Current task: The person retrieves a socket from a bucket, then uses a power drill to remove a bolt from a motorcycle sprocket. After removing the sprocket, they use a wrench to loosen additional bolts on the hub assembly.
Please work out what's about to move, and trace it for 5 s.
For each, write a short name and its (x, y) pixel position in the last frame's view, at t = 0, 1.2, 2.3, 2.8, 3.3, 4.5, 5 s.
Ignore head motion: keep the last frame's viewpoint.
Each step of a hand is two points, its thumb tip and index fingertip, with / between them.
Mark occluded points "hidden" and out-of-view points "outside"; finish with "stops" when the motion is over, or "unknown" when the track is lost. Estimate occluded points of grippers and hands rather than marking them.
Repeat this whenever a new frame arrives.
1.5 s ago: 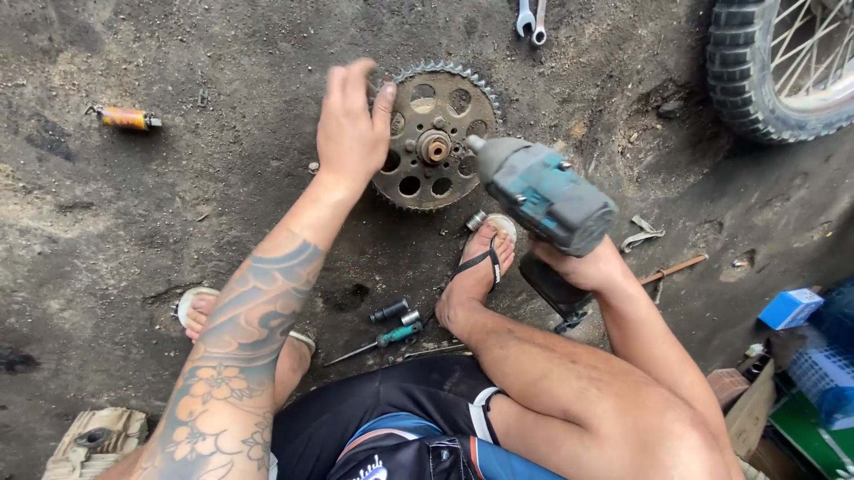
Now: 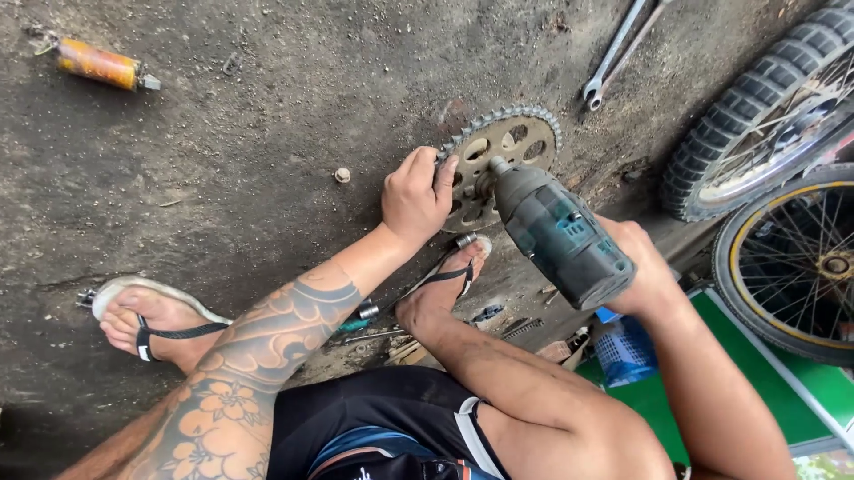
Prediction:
teal and grey cordless impact wrench: (558, 235) (550, 233) (574, 215) (580, 220) (597, 279) (583, 272) (531, 258)
large toothed sprocket: (496, 168) (495, 157) (497, 173) (496, 172) (506, 167) (512, 170) (497, 188)
round metal sprocket hub: (486, 184) (486, 174) (493, 185) (495, 184) hidden (507, 178) (496, 198)
left hand: (453, 161)/(438, 163) (449, 155)/(433, 161) (459, 155)/(440, 163) (460, 152)/(440, 159) (503, 214)/(528, 189) (520, 118)/(523, 76) (460, 173)/(440, 153)
right hand: (563, 243)/(579, 248) (526, 255)/(540, 248) (541, 255)/(544, 265) (543, 263)/(545, 281) (547, 311)/(550, 320) (550, 301)/(545, 284) (516, 295)/(519, 276)

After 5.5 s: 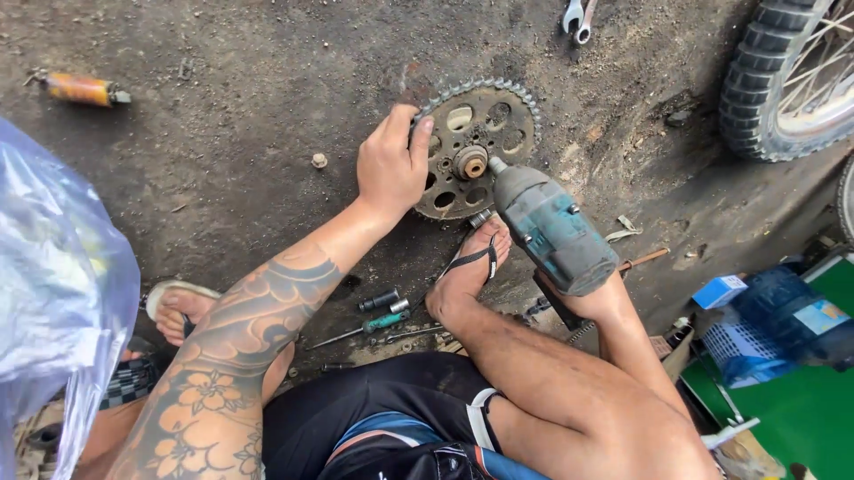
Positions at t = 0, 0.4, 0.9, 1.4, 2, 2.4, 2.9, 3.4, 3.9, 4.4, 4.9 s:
teal and grey cordless impact wrench: (552, 229) (557, 244) (546, 238) (546, 236) (557, 225) (566, 224) (621, 252) (581, 212) (587, 237) (582, 219) (583, 208)
left hand: (428, 122)/(419, 121) (431, 123)/(419, 124) (427, 122)/(417, 125) (421, 128)/(415, 132) (425, 123)/(417, 126) (429, 123)/(420, 125) (445, 133)/(431, 103) (496, 160)/(493, 167) (463, 176)/(477, 90) (470, 175)/(474, 83) (470, 172)/(473, 80)
right hand: (537, 285)/(538, 256) (564, 282)/(564, 249) (550, 246)/(563, 242) (554, 248)/(561, 250) (550, 256)/(553, 259) (551, 263)/(552, 266) (578, 294)/(576, 299) (563, 244)/(578, 225) (560, 275)/(560, 267) (556, 269)/(556, 265) (558, 262)/(559, 262)

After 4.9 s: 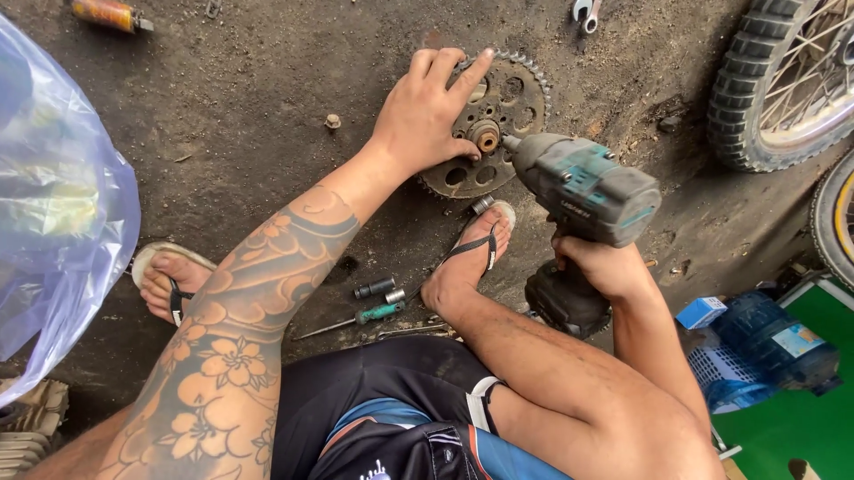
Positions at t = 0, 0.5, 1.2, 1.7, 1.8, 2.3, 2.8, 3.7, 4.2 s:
teal and grey cordless impact wrench: (584, 189) (592, 197) (665, 264) (628, 224) (614, 222) (548, 234) (530, 228) stops
large toothed sprocket: (483, 124) (484, 126) (478, 120) (487, 124) (489, 125) (461, 140) (459, 135) (462, 126) (463, 129)
round metal sprocket hub: (486, 136) (485, 138) (487, 137) (488, 136) (488, 136) (461, 152) stops
left hand: (475, 153)/(486, 53) (475, 155)/(487, 54) (531, 161)/(535, 162) unknown
right hand: (559, 243)/(560, 243) (563, 252)/(565, 251) (625, 308)/(608, 284) (591, 252)/(592, 232) (579, 255)/(588, 239) (542, 266)/(550, 234) (527, 257)/(531, 234) (525, 235)/(542, 243) (525, 240)/(537, 247)

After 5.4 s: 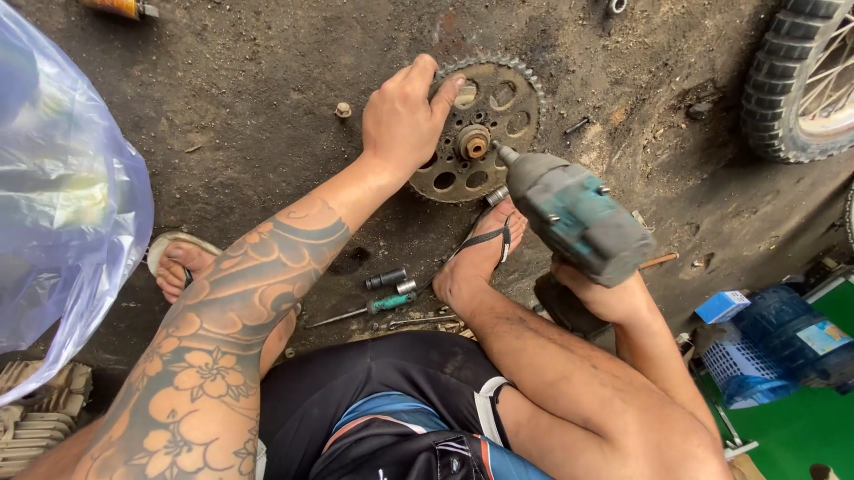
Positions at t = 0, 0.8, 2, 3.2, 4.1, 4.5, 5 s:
teal and grey cordless impact wrench: (578, 219) (600, 220) (639, 215) stops
large toothed sprocket: (472, 131) (483, 127) (452, 130) outside outside stops
round metal sprocket hub: (474, 143) hidden (460, 145) (461, 128) (455, 67) (454, 67) (448, 70)
left hand: (459, 78)/(430, 85) (537, 161)/(546, 157) (466, 149)/(404, 77) outside (446, 101)/(455, 47) (457, 91)/(449, 56) (450, 94)/(448, 55)
right hand: (561, 267)/(561, 260) (561, 241)/(584, 229) (480, 151)/(522, 129) (561, 175)/(570, 166) (553, 144)/(556, 134) outside outside

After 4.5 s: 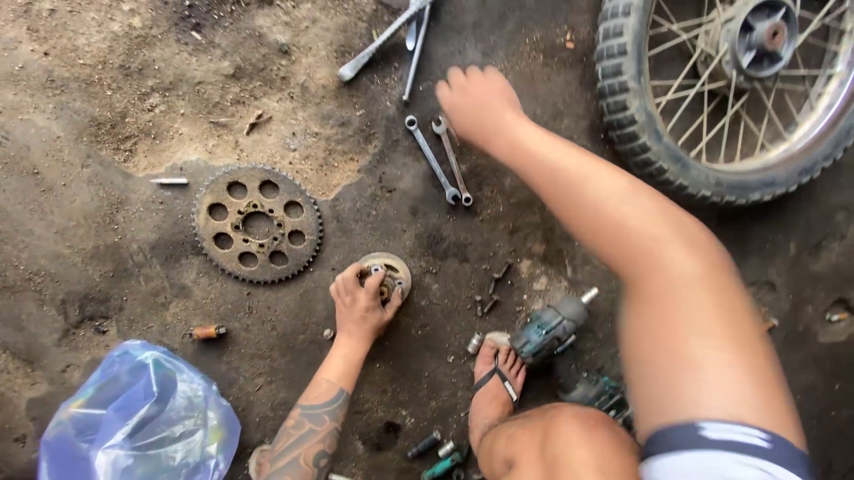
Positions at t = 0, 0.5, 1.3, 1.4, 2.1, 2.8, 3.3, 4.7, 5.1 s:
round metal sprocket hub: (384, 279) (385, 280) (386, 286) (389, 296) stops
steel tire lever: (416, 51) (415, 42) (491, 135) (501, 147) (449, 327) (447, 324) (451, 325) (442, 316) (437, 327)
left hand: (399, 288)/(379, 274) (400, 289)/(381, 273) (400, 303)/(385, 281) (397, 316)/(385, 284) (378, 289)/(386, 282) stops
right hand: (446, 116)/(455, 99) (417, 34)/(430, 29) (465, 165)/(476, 160) (500, 176)/(507, 177) (476, 344)/(465, 325) (462, 334)/(459, 326) (473, 339)/(458, 319) (460, 331)/(446, 318) (449, 334)/(439, 321)

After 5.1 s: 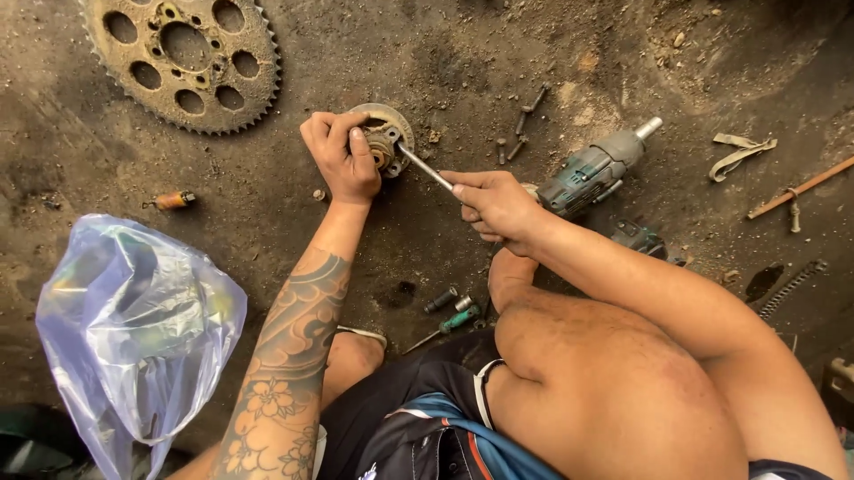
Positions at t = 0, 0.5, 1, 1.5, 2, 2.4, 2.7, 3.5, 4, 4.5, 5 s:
round metal sprocket hub: (382, 140) (378, 137) (379, 140) (365, 137) (385, 148) (380, 147) (366, 141) (357, 128) (381, 149) (380, 140) (379, 137)
steel tire lever: (443, 181) (446, 176) (430, 159) (427, 161) (425, 162) (472, 152) (489, 170) (487, 154) (456, 151) (442, 171) (430, 163)
left hand: (353, 131)/(367, 121) (349, 128)/(368, 120) (354, 131)/(367, 120) (354, 134)/(364, 126) (366, 134)/(378, 122) (394, 165)/(353, 116) (372, 150)/(384, 142) (339, 146)/(330, 117) (368, 173)/(389, 112) (358, 118)/(373, 106) (358, 115)/(374, 106)
right hand: (458, 189)/(446, 174) (466, 194)/(453, 175) (464, 175)/(452, 168) (391, 138)/(425, 146) (454, 153)/(462, 161) (501, 162)/(502, 156) (514, 177)/(516, 166) (519, 167)/(508, 149) (508, 168)/(473, 145) (486, 197)/(456, 175) (467, 182)/(447, 160)

